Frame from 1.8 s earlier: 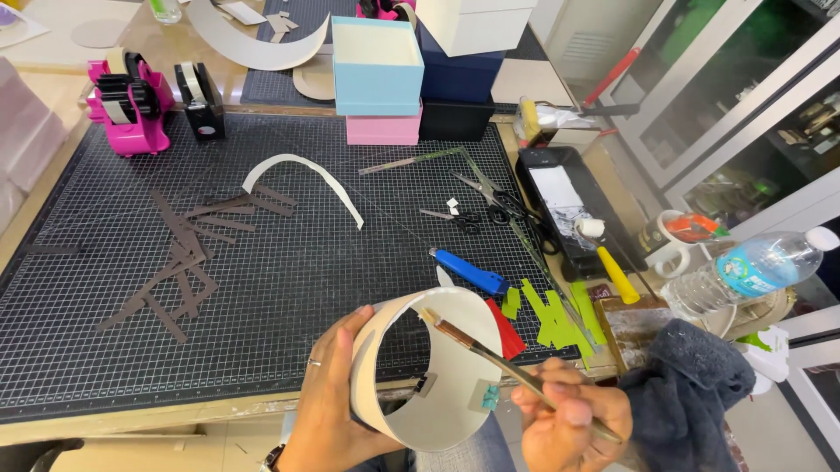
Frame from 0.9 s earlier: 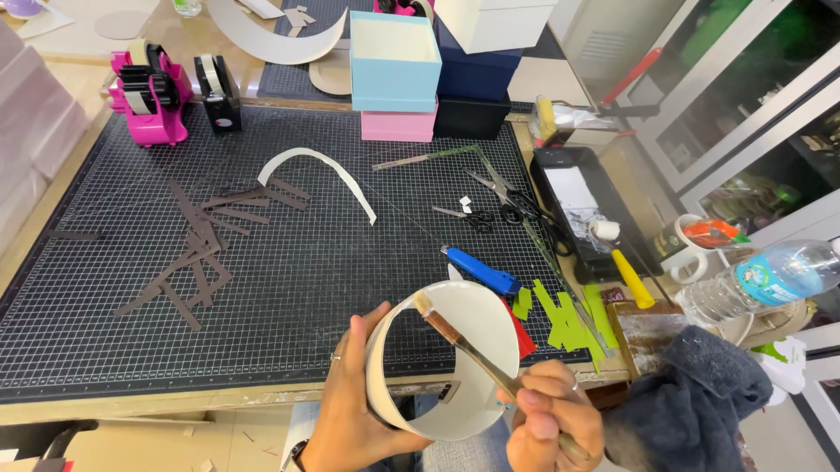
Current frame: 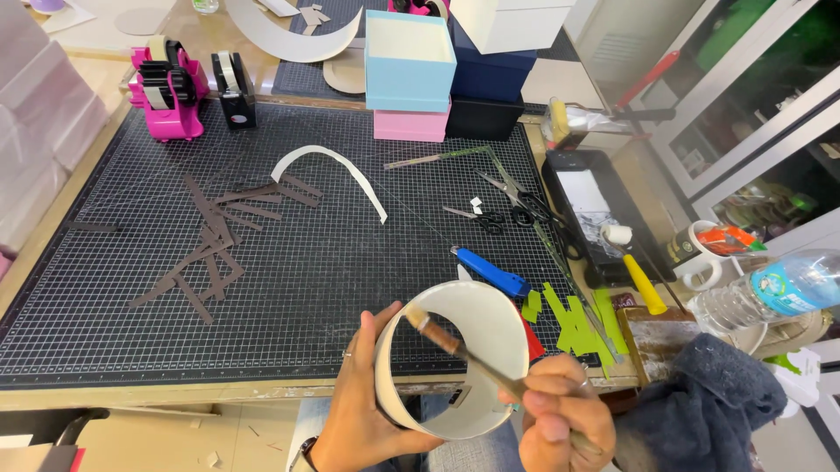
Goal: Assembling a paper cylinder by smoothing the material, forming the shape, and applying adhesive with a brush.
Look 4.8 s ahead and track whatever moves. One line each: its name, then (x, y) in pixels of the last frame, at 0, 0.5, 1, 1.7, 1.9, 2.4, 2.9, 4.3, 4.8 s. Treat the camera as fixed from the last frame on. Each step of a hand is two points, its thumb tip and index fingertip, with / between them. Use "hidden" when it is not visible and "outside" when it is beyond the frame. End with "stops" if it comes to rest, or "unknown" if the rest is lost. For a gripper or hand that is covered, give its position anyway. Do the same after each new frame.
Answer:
white paper cylinder: (451, 359) (452, 362) (450, 360) (443, 360) (442, 359) (443, 365) (445, 369) (447, 354) (427, 344)
wooden glue brush: (496, 378) (520, 374) (522, 370) (544, 360) (549, 356) (563, 350) (565, 353) (538, 352) (602, 293)
left hand: (450, 436)/(364, 311) (450, 438)/(366, 314) (449, 436)/(364, 312) (445, 431)/(359, 313) (445, 426)/(359, 317) (444, 422)/(366, 330) (444, 425)/(371, 333) (448, 415)/(377, 325) (430, 415)/(345, 308)
right hand: (552, 413)/(541, 402) (576, 414)/(564, 397) (580, 404)/(568, 395) (598, 393)/(587, 385) (601, 383)/(591, 378) (617, 364)/(601, 364) (618, 371)/(602, 370) (570, 379)/(564, 374) (659, 323)/(644, 331)

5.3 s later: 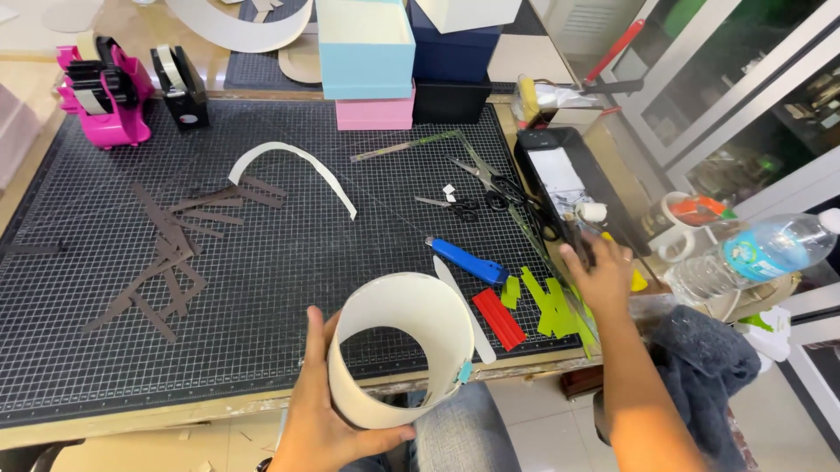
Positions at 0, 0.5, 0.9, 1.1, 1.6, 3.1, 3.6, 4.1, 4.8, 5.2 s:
white paper cylinder: (400, 350) (422, 369) (416, 370) (419, 371) (416, 375) (392, 374) (402, 389) (403, 403) (399, 421) (399, 430)
dark gray towel: (698, 374) (698, 374) (698, 374) (698, 374) (698, 374) (677, 374) (681, 380) stops
left hand: (406, 433)/(305, 303) (425, 448)/(340, 324) (415, 455)/(328, 320) (417, 456)/(334, 321) (412, 460)/(327, 313) (386, 465)/(295, 318) outside/(301, 318) outside/(303, 332) outside/(302, 337) outside/(307, 339)
right hand: (570, 246)/(585, 232) (436, 315)/(451, 306) (451, 290)/(450, 314) (437, 315)/(432, 285) (440, 286)/(437, 244) (690, 367)/(696, 367) (538, 319)/(563, 266) (401, 331)/(404, 272) (383, 346)/(378, 276) (380, 383)/(372, 274)

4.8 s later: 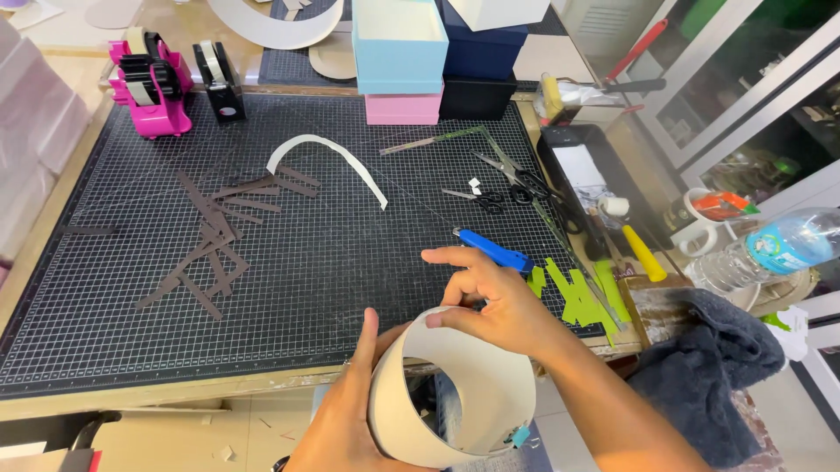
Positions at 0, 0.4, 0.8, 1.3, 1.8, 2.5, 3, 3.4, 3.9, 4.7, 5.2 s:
white paper cylinder: (450, 387) (453, 394) (456, 398) (449, 392) (444, 385) (379, 287) (379, 268) (382, 275) (378, 283) stops
red plastic scraper: hidden hidden hidden hidden hidden (516, 301) (521, 300) (531, 283) (536, 289) stops
white bone folder: (506, 265) (506, 265) (506, 265) (506, 265) (506, 265) (506, 265) (506, 265) (506, 265) (501, 268) (449, 305) (452, 287)
left hand: (438, 466)/(363, 307) (437, 470)/(369, 309) outside/(371, 310) outside/(370, 303) (420, 453)/(376, 295) (374, 320)/(382, 221) (375, 286)/(405, 229) (358, 340)/(406, 241) (357, 336)/(404, 251) (358, 332)/(409, 245) (356, 336)/(406, 252)
right hand: (430, 322)/(426, 256) (430, 353)/(423, 253) (448, 287)/(430, 239) (454, 296)/(432, 248) (469, 314)/(447, 268) (518, 289)/(524, 286) (516, 305)/(532, 292) (531, 292)/(542, 275) (486, 297)/(497, 290) (459, 340)/(436, 313) (458, 327)/(440, 306)

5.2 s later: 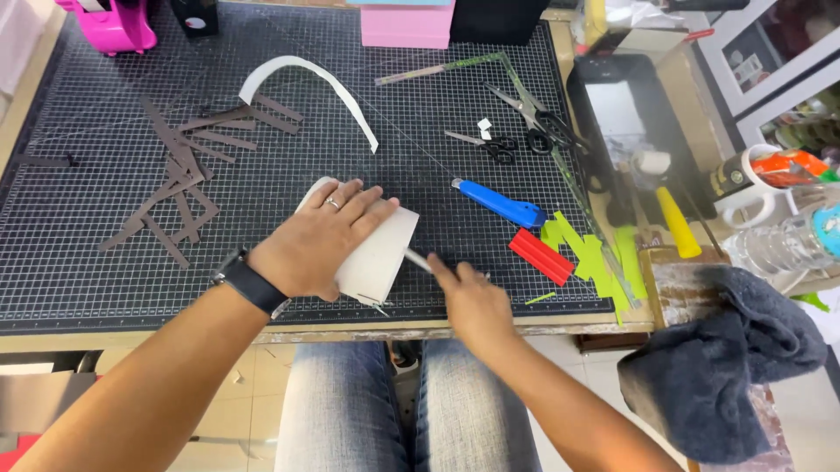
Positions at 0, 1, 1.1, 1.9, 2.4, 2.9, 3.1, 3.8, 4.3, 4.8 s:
white paper cylinder: (360, 244) (361, 245) (360, 242) (368, 236) (368, 234) (362, 241) (360, 247) (349, 263) (349, 257) (353, 255)
white bone folder: (423, 264) (414, 283) (425, 252) (429, 245) (416, 286) (429, 275) (414, 300) (399, 330) (399, 316) (413, 297)
left hand: (328, 299)/(388, 207) (338, 303)/(393, 203) (339, 303)/(393, 203) (347, 291)/(399, 190) (348, 293)/(401, 193) (336, 303)/(393, 208) (337, 305)/(393, 213) (331, 315)/(385, 232) (330, 316)/(387, 227) (331, 309)/(387, 221)
right hand: (446, 294)/(430, 269) (450, 285)/(434, 282) (456, 275)/(443, 268) (462, 273)/(439, 253) (450, 305)/(425, 285) (450, 297)/(430, 277) (444, 321)/(423, 299) (431, 342)/(410, 320) (436, 327)/(412, 303) (442, 298)/(425, 289)

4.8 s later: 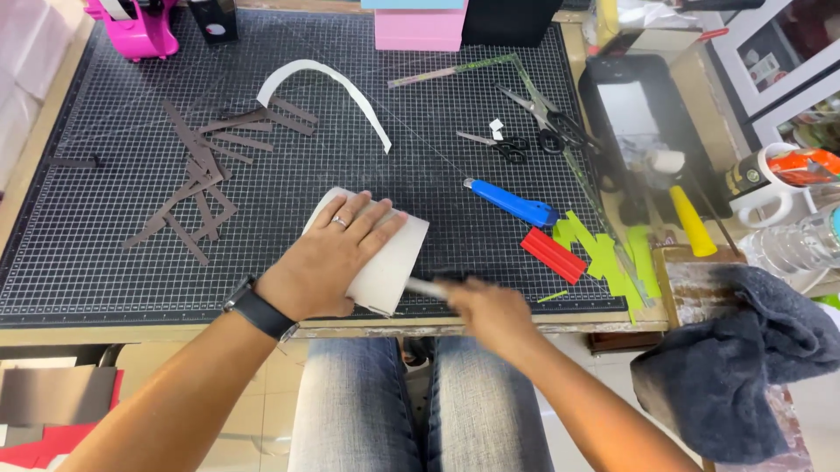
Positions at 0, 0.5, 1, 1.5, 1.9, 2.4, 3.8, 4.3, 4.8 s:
white paper cylinder: (367, 252) (375, 243) (373, 242) (374, 243) (370, 252) (357, 265) (365, 252) (369, 237) (365, 246)
white bone folder: (429, 288) (445, 238) (440, 258) (443, 233) (436, 276) (438, 269) (447, 242) (437, 254) (440, 258)
left hand: (345, 304)/(401, 218) (352, 290)/(407, 203) (349, 292)/(406, 205) (353, 291)/(408, 204) (347, 303)/(403, 216) (346, 317)/(394, 237) (348, 308)/(396, 224) (360, 310)/(410, 198) (357, 298)/(415, 205)
right hand: (454, 294)/(437, 285) (475, 264)/(457, 242) (467, 287)/(448, 271) (471, 262)/(451, 241) (465, 305)/(447, 284) (461, 294)/(447, 275) (472, 270)/(463, 262) (465, 270)/(446, 256) (462, 275)/(445, 256)

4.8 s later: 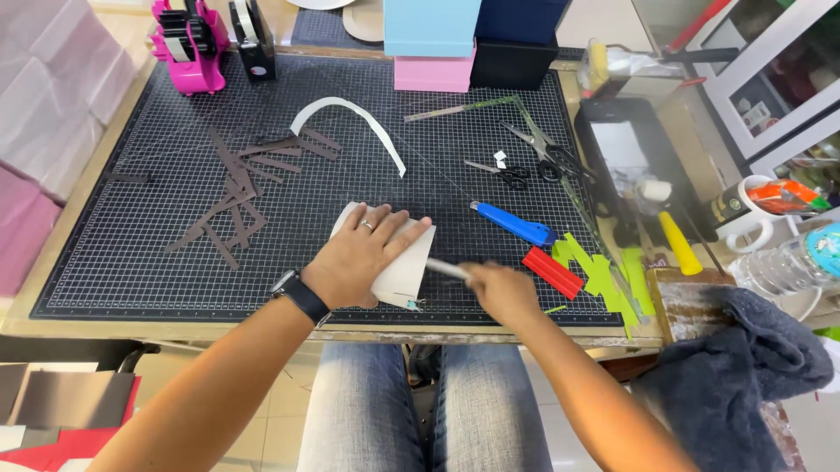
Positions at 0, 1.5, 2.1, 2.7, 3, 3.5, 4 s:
white paper cylinder: (382, 256) (415, 308) (398, 330) (390, 338) (385, 344) (383, 350) (359, 375)
white bone folder: (449, 270) hidden (427, 244) stops
left hand: (372, 304)/(428, 220) (424, 388)/(317, 256) (399, 411)/(297, 271) (380, 423)/(292, 272) (377, 427)/(295, 274) (355, 436)/(297, 270) (308, 449)/(315, 274)
right hand: (469, 287)/(453, 270) (450, 280)/(442, 258) (437, 265)/(435, 279) (427, 268)/(441, 277) (435, 241)/(426, 267) (414, 274)/(414, 272) (415, 249)/(410, 264)

